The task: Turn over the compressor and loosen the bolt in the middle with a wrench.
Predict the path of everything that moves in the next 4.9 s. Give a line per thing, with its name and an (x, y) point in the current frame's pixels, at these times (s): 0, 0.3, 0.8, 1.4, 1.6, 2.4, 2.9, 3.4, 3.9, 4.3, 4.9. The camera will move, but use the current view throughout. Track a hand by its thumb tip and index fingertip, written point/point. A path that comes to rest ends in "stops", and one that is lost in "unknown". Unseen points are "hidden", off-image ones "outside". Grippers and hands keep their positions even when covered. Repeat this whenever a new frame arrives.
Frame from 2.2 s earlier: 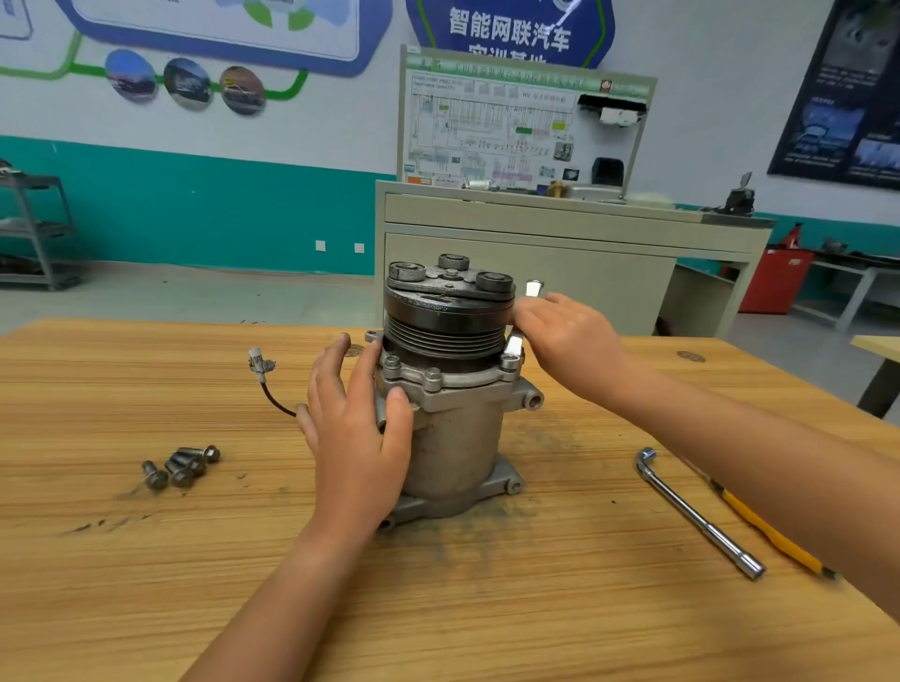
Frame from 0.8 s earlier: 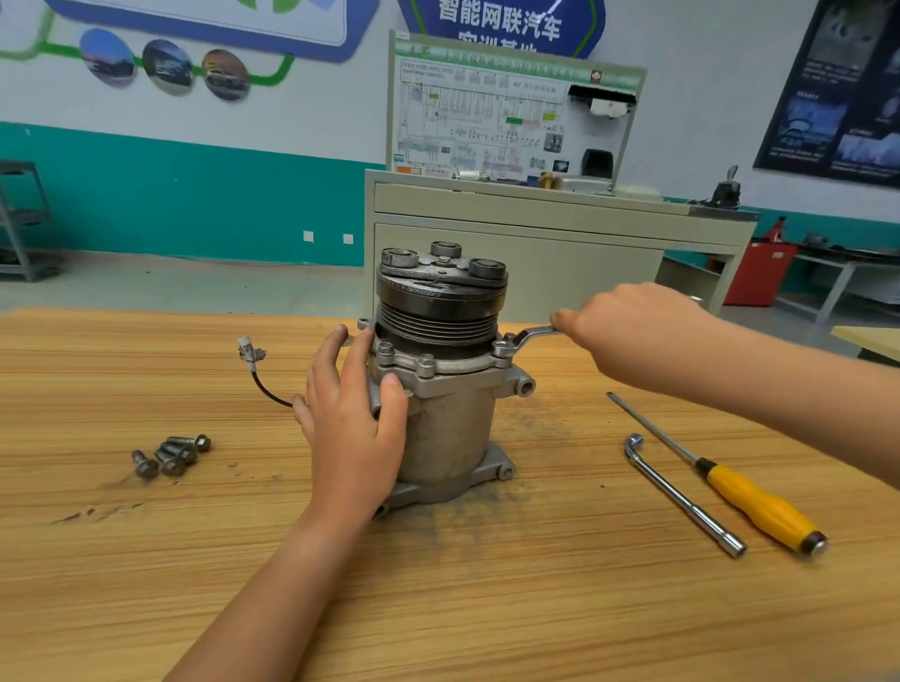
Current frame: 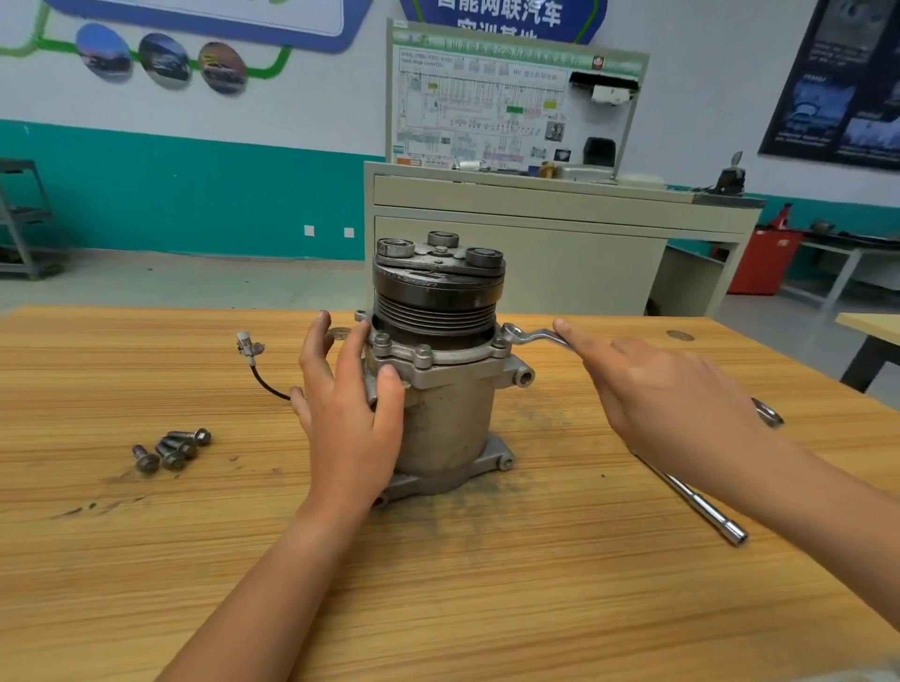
silver offset ring wrench: (551, 336) (532, 334) (530, 333) (510, 316) (539, 292) (520, 334) (517, 313) (570, 318) (532, 336) (549, 322) (562, 315)
right hand: (585, 359)/(541, 292) (595, 352)/(530, 293) (583, 340)/(534, 304) (546, 305)/(520, 299) (528, 291)/(522, 285) (573, 354)/(543, 345) (559, 301)/(519, 291) (585, 345)/(568, 314) (590, 350)/(548, 306) (602, 313)/(574, 308) (583, 339)/(559, 280)

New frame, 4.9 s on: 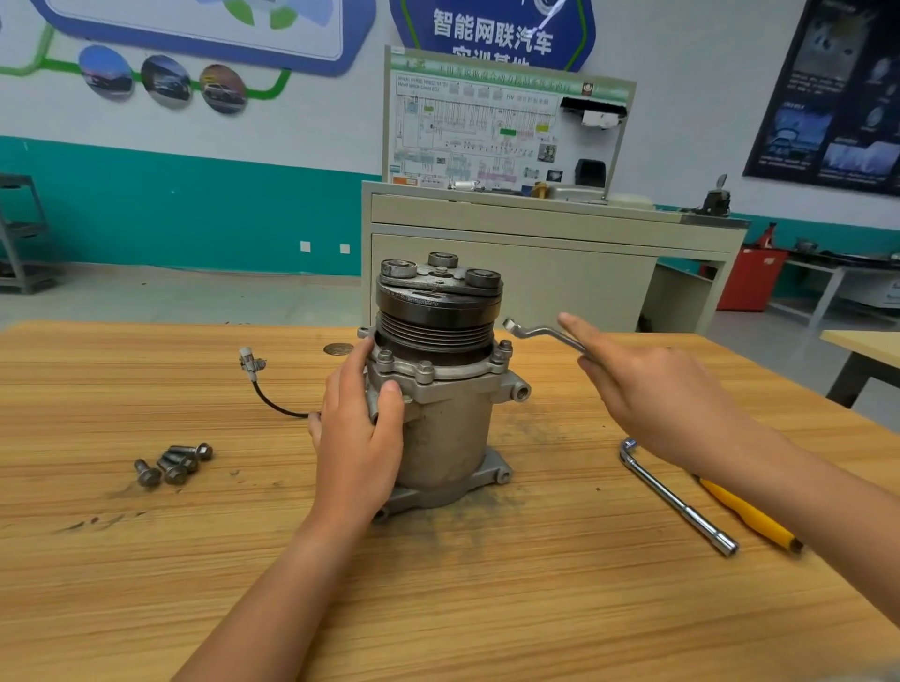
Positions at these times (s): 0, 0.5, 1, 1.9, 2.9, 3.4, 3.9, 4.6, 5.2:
silver offset ring wrench: (557, 333) (534, 354) (507, 324) (531, 352) (557, 360) (538, 354) (511, 329) (548, 357) (531, 325)
right hand: (577, 356)/(553, 300) (551, 377)/(551, 344) (523, 316)/(499, 302) (561, 367)/(543, 320) (570, 378)/(549, 344) (591, 367)/(559, 345) (542, 331)/(521, 322) (590, 362)/(574, 361) (571, 306)/(555, 308)

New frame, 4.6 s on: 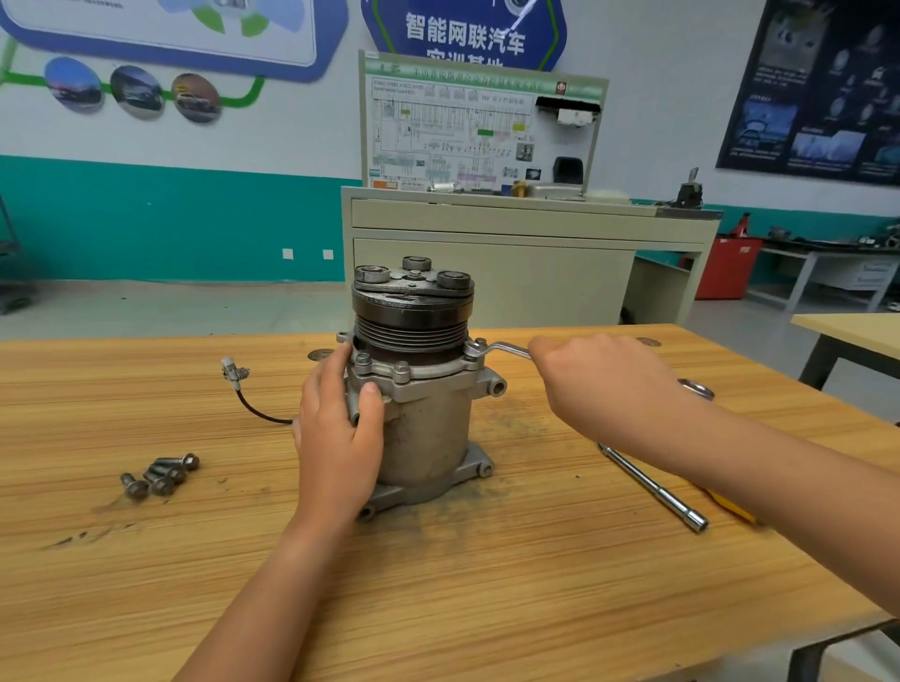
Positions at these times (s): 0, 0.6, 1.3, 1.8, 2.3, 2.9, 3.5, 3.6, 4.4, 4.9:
silver offset ring wrench: (520, 352) (505, 322) (525, 353) (513, 352) (487, 325) (522, 353) (502, 344) (507, 344) (547, 273) (514, 349)
right hand: (559, 354)/(545, 355) (541, 302)/(527, 305) (544, 364)/(518, 322) (526, 363)/(527, 338) (507, 308)/(484, 300) (553, 368)/(512, 320) (556, 349)/(519, 332) (543, 348)/(514, 329) (553, 310)/(545, 272) (552, 361)/(516, 335)

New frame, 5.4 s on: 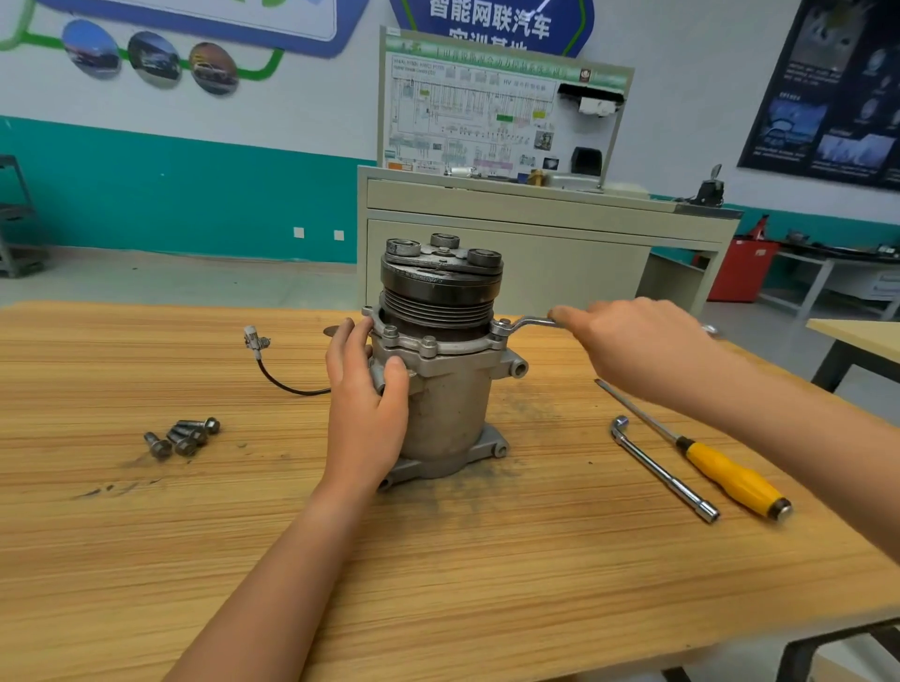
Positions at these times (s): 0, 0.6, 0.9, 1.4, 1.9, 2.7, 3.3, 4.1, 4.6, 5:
silver offset ring wrench: (543, 322) (559, 290) (540, 328) (542, 323) (562, 288) (534, 324) (515, 301) (554, 331) (525, 326) (539, 312)
right hand: (592, 318)/(545, 294) (563, 315)/(552, 285) (573, 337)/(536, 299) (588, 329)/(548, 308) (560, 303)/(557, 291) (560, 327)/(529, 290) (534, 302)/(518, 290) (599, 341)/(555, 294) (566, 337)/(545, 333) (583, 300)/(554, 297)

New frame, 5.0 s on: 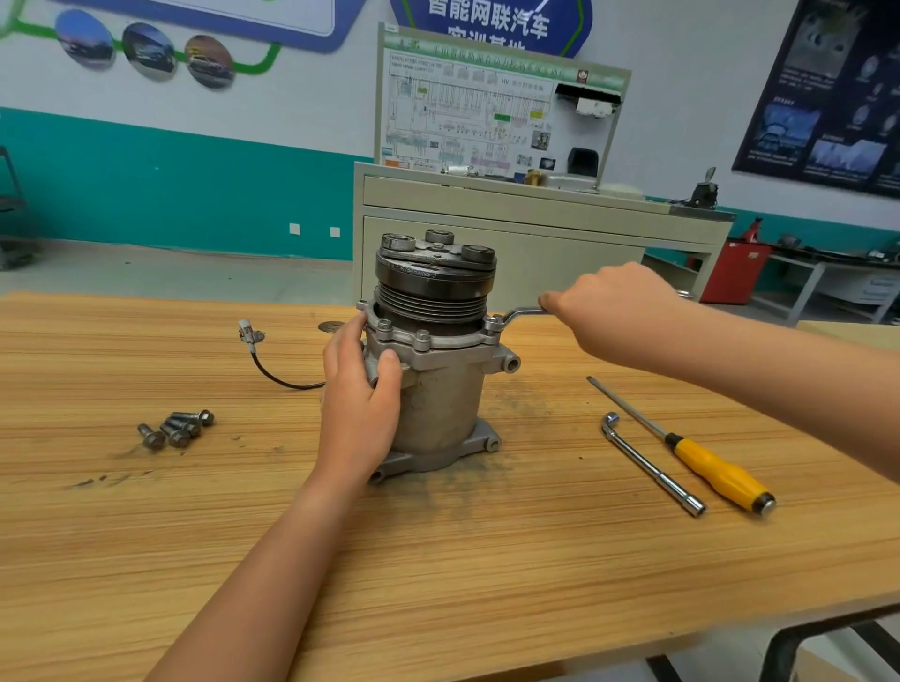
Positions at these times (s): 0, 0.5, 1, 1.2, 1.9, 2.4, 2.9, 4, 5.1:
silver offset ring wrench: (532, 309) (542, 277) (521, 324) (514, 318) (515, 314) (520, 308) (552, 271) (529, 320) (529, 323)
left hand: (385, 347)/(363, 304) (383, 348)/(364, 302) (383, 347)/(364, 303) (383, 347)/(365, 303) (383, 347)/(365, 304) (382, 349)/(363, 305) (382, 349)/(363, 307) (362, 344)/(361, 300) (359, 344)/(357, 301)
right hand: (575, 297)/(546, 294) (532, 285)/(526, 270) (565, 340)/(520, 294) (559, 327)/(531, 320) (538, 325)/(515, 295) (566, 295)/(524, 285) (550, 302)/(542, 266) (547, 329)/(527, 302) (541, 341)/(528, 303)

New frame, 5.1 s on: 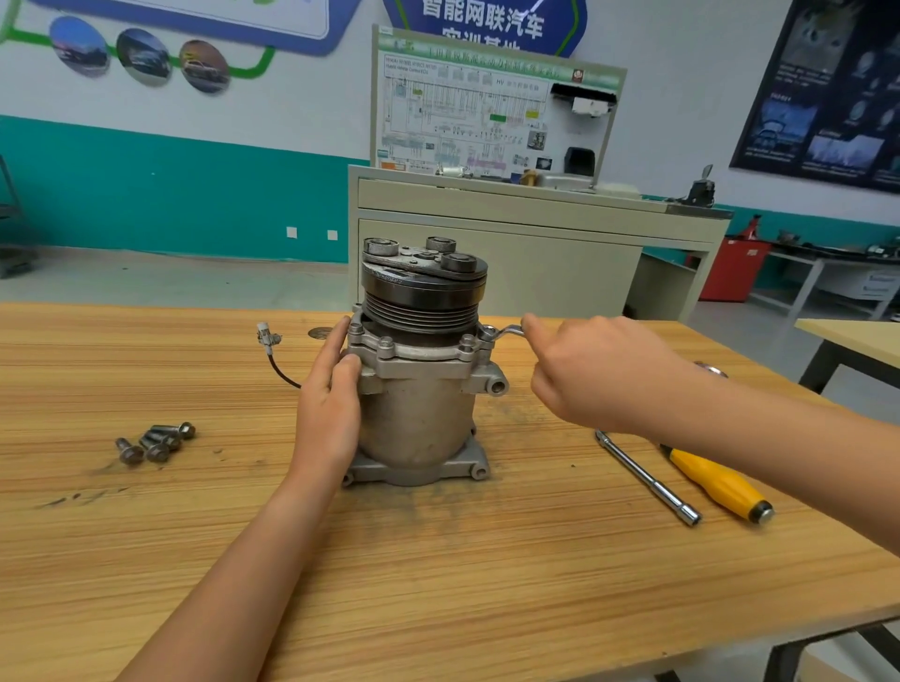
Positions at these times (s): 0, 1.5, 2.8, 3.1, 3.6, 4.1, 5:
silver offset ring wrench: (516, 329) (515, 328) (492, 334) (505, 330) (500, 332) (495, 328) (504, 317)
right hand: (528, 348)/(515, 309) (535, 343)/(523, 307) (548, 344)/(501, 309) (542, 337)/(531, 329) (567, 335)/(502, 296) (557, 322)/(512, 313) (548, 316)/(517, 301)

